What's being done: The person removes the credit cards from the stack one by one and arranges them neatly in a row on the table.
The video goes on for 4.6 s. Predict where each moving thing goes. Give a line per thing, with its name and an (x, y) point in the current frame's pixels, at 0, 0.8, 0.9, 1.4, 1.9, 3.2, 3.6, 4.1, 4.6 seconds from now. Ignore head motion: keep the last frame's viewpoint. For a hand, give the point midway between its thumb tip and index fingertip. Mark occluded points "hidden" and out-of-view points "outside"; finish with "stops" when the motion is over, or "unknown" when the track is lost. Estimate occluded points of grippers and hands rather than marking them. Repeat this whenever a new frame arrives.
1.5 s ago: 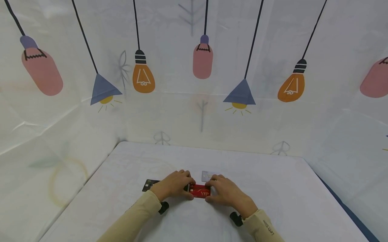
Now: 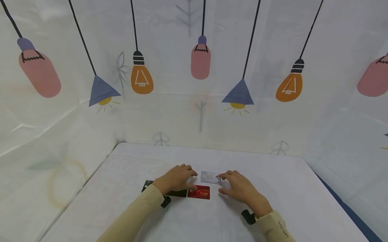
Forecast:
left hand: (197, 185) (205, 178) stops

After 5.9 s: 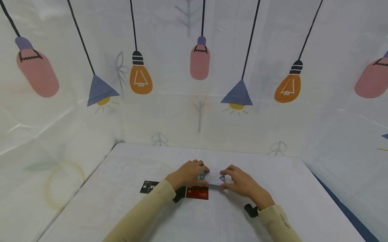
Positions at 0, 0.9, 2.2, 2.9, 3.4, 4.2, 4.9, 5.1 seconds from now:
white patterned card: (215, 179) (220, 182) (222, 191) stops
left hand: (209, 181) (215, 185) (217, 194) stops
right hand: (222, 184) (228, 187) (229, 195) (229, 197) stops

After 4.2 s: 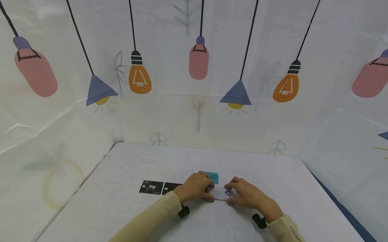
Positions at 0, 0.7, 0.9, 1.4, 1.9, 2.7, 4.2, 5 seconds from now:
left hand: (215, 197) (215, 196) (215, 196) (214, 192) (207, 182) (204, 179) stops
right hand: (227, 198) (227, 199) (227, 199) (227, 195) (225, 188) (223, 182) (215, 182) (215, 180)

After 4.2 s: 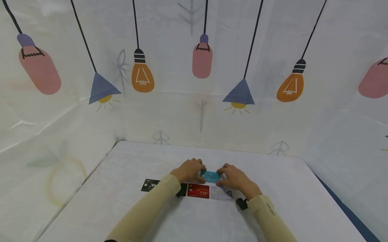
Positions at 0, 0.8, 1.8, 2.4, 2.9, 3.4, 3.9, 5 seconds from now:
light blue card: (212, 177) (211, 176) (211, 176) (212, 177) (215, 177) (221, 177) (229, 179) (245, 189)
left hand: (206, 179) (206, 179) (207, 178) (207, 179) (210, 180) (216, 181) (223, 182) (241, 192)
right hand: (217, 182) (217, 180) (216, 180) (217, 181) (221, 181) (228, 181) (236, 183) (253, 193)

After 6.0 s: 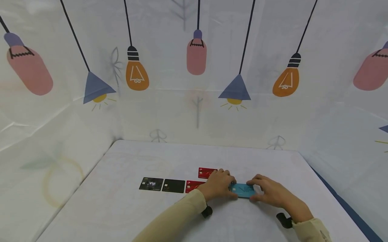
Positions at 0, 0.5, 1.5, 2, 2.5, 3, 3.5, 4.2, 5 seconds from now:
left hand: (239, 194) (238, 194) (238, 194) (237, 192) (231, 182) (216, 172) (204, 173) stops
right hand: (249, 195) (249, 196) (249, 197) (248, 193) (247, 186) (243, 180) (230, 176) (216, 175) (215, 176)

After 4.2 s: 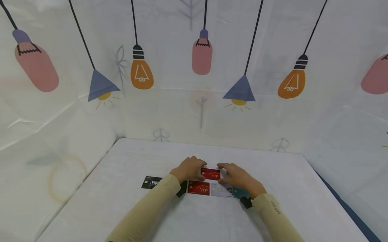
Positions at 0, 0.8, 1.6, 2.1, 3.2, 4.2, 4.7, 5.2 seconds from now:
red VIP card: (211, 174) (211, 175) (210, 173) (209, 173) (220, 176) (241, 180) (251, 183) (266, 187)
left hand: (207, 175) (207, 176) (206, 177) (206, 176) (216, 178) (236, 182) (248, 184) (263, 189)
right hand: (218, 176) (217, 176) (215, 176) (215, 176) (226, 180) (247, 183) (257, 185) (273, 190)

